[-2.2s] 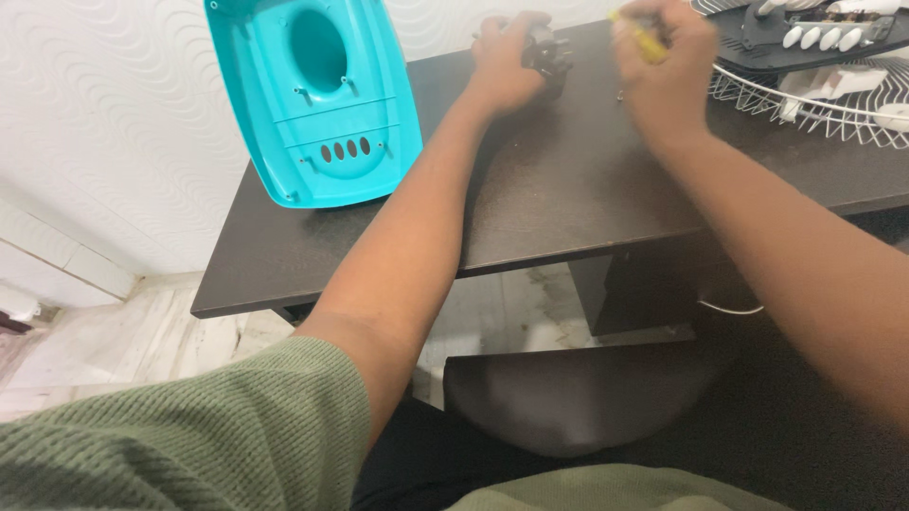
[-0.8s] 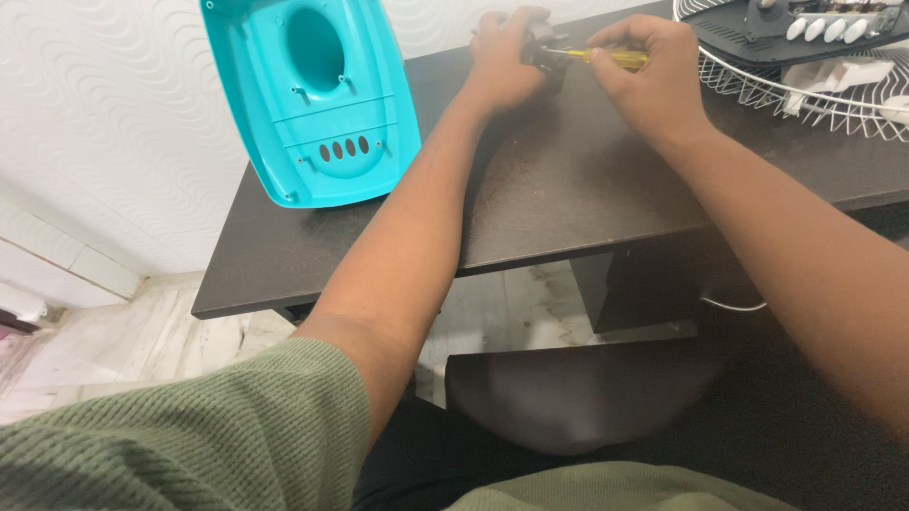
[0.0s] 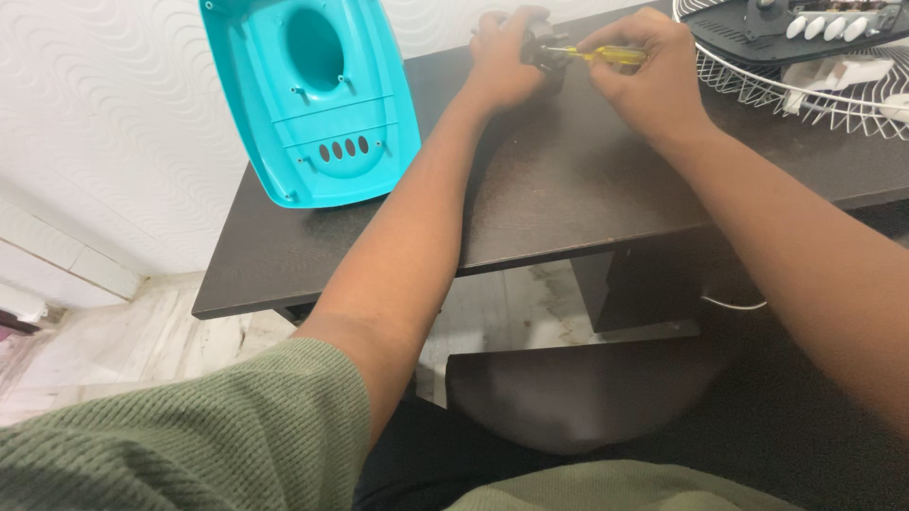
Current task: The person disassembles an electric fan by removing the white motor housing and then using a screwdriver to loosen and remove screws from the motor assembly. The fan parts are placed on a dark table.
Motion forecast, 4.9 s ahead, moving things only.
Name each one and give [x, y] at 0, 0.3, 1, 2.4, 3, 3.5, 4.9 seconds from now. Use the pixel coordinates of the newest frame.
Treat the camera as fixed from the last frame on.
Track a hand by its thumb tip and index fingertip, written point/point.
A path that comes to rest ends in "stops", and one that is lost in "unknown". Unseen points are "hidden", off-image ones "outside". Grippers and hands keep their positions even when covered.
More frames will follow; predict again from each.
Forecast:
left hand: [543, 77]/[541, 13] [541, 77]/[543, 12] [537, 75]/[541, 11] outside/[487, 10] outside/[518, 41] [520, 0]/[509, 24] [513, 13]/[489, 18]

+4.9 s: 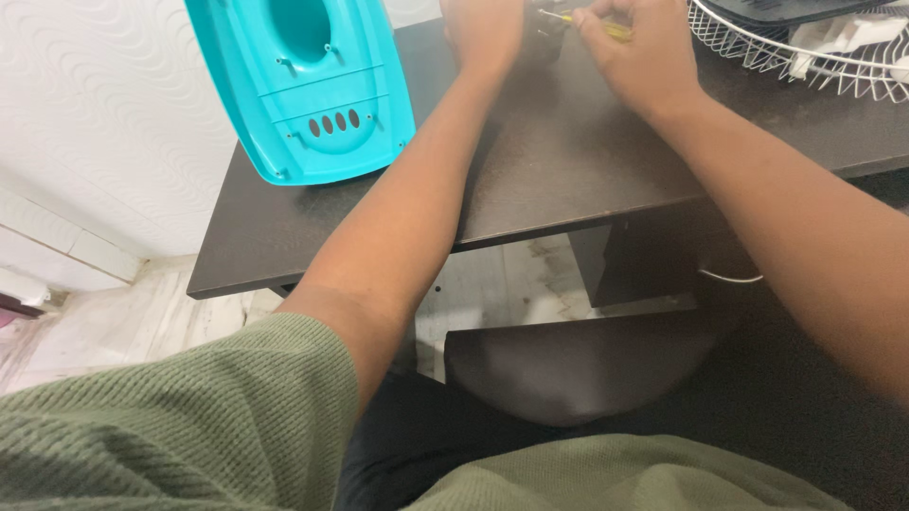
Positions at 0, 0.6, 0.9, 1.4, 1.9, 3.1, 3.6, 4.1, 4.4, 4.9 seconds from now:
yellow-handled screwdriver: [598, 26] [597, 26] [638, 9] outside outside hidden [625, 2] [614, 23] stops
dark metal fan motor: [537, 21] [539, 24] [539, 25] [546, 37] [556, 37] [553, 33] [557, 18] [549, 18] stops
left hand: outside outside outside outside outside outside [586, 60]/outside [575, 52]/outside stops
right hand: [586, 30]/[589, 22] [590, 41]/[589, 26] [609, 9]/[612, 15] [565, 32]/[575, 22] [581, 25]/[586, 23] outside/[690, 3] [609, 9]/[610, 6] [600, 24]/[601, 27] stops

